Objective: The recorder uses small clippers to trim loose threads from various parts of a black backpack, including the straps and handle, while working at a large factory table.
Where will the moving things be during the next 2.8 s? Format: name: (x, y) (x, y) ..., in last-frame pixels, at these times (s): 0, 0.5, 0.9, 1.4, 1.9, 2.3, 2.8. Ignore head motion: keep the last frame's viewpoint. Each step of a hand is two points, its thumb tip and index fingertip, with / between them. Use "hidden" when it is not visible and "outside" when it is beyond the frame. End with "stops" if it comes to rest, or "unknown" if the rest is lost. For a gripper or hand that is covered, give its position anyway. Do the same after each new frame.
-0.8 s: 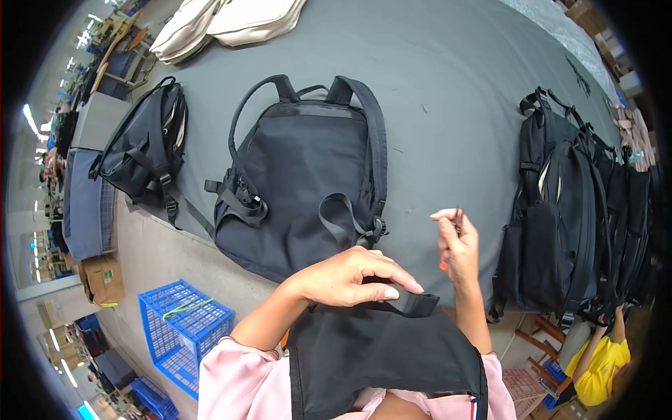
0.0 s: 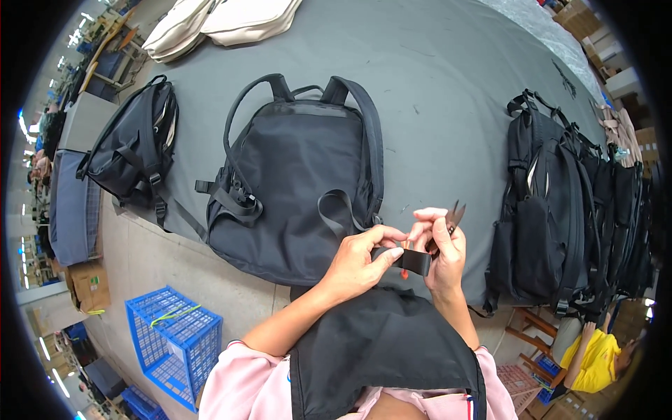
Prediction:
black backpack: (299, 189) (300, 179) (307, 170) (302, 167) (300, 168) (296, 161) (286, 188)
small thread clippers: (450, 223) (438, 199) (416, 191) (416, 196) (392, 163) (403, 183) (380, 190)
left hand: (401, 251)/(404, 237) (402, 239)/(402, 226) (379, 200)/(392, 206) (386, 217)/(396, 216) (387, 230)/(394, 227) (350, 207)/(358, 180) (208, 222)/(206, 208)
right hand: (440, 216)/(418, 211) (408, 207)/(415, 196) (402, 195)/(412, 173) (401, 203)/(406, 185) (374, 164)/(382, 144) (382, 202)/(396, 193) (366, 189)/(372, 190)

